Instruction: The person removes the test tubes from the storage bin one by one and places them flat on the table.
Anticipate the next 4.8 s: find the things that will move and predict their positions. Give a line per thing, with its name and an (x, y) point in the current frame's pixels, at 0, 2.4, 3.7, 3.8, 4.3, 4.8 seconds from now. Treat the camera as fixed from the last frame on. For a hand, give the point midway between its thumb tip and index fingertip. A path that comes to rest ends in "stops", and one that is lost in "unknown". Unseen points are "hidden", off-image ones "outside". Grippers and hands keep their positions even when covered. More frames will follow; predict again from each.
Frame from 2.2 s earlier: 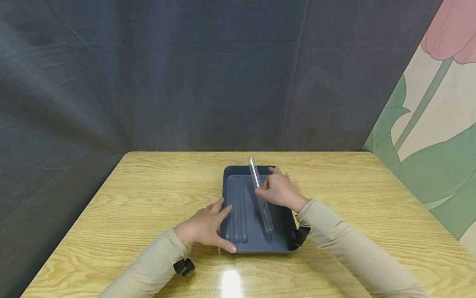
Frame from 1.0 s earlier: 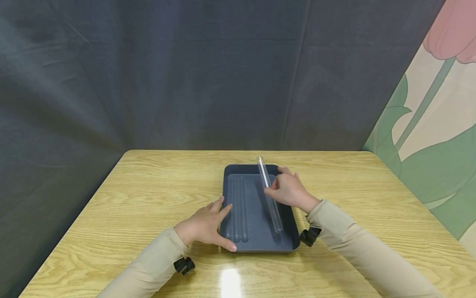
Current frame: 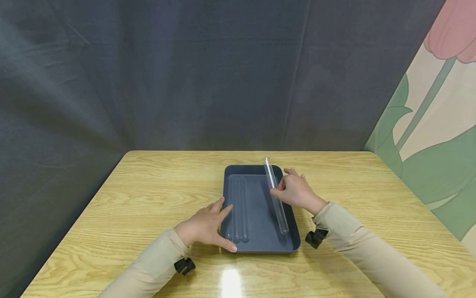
clear glass test tube: (276, 195) (296, 196) (304, 199) (305, 199) (308, 200) (311, 201)
right hand: (283, 195) (302, 194) (309, 197) (310, 197) (315, 198) (317, 200)

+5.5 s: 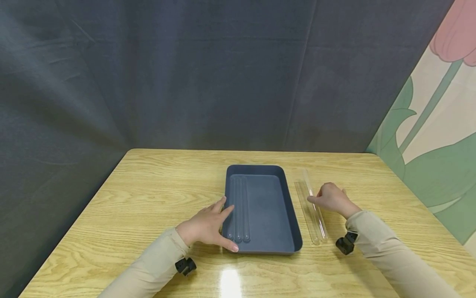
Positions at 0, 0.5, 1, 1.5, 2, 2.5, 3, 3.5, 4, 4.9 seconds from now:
right hand: (320, 203) (320, 205) (321, 206) (321, 207) (320, 207) (319, 205) (316, 200) (312, 195) (304, 191) (290, 190)

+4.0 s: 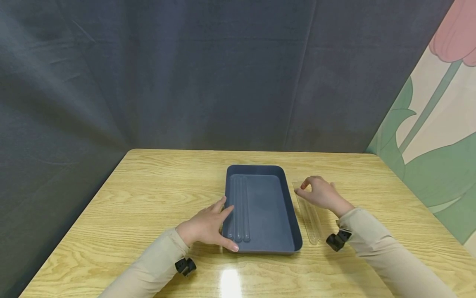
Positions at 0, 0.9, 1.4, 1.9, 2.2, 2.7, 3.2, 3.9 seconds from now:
right hand: (304, 191) (290, 190) (282, 192) (273, 193) (270, 194) (265, 197) (264, 197) (259, 197)

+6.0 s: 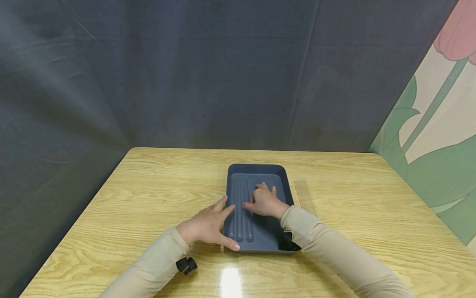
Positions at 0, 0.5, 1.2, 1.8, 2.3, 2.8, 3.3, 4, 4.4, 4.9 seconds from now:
clear glass test tube: (248, 208) (251, 207) (253, 204) (256, 199) (259, 196) (262, 195) (267, 194) (272, 195) (275, 195) (279, 195)
right hand: (254, 209) (258, 207) (260, 203) (263, 200) (266, 199) (269, 197) (273, 196) (280, 196) (283, 196) (287, 196)

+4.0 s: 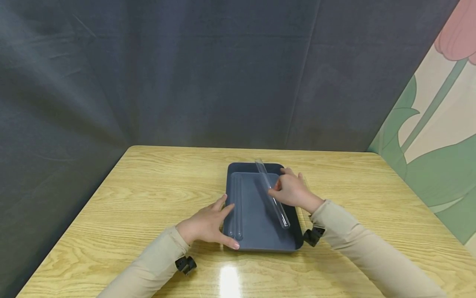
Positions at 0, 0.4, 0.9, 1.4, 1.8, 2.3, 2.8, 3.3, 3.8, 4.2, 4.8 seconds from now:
clear glass test tube: (272, 194) (275, 194) (279, 194) (286, 194) (293, 193) (300, 195) (307, 198) (314, 199) (317, 202) (320, 205) (320, 207)
right hand: (280, 195) (283, 195) (287, 195) (293, 194) (299, 194) (307, 196) (314, 199) (320, 200) (323, 201) (326, 203) (326, 206)

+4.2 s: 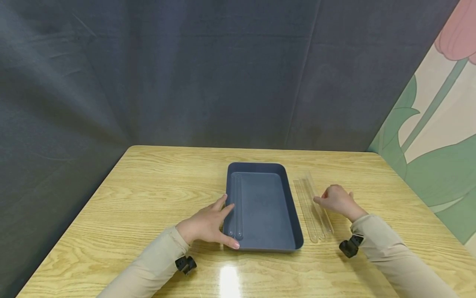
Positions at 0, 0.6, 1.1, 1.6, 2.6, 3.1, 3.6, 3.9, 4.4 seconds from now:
right hand: (326, 203) (326, 206) (326, 207) (325, 205) (312, 188) (304, 186) (295, 184) (289, 185) (279, 185)

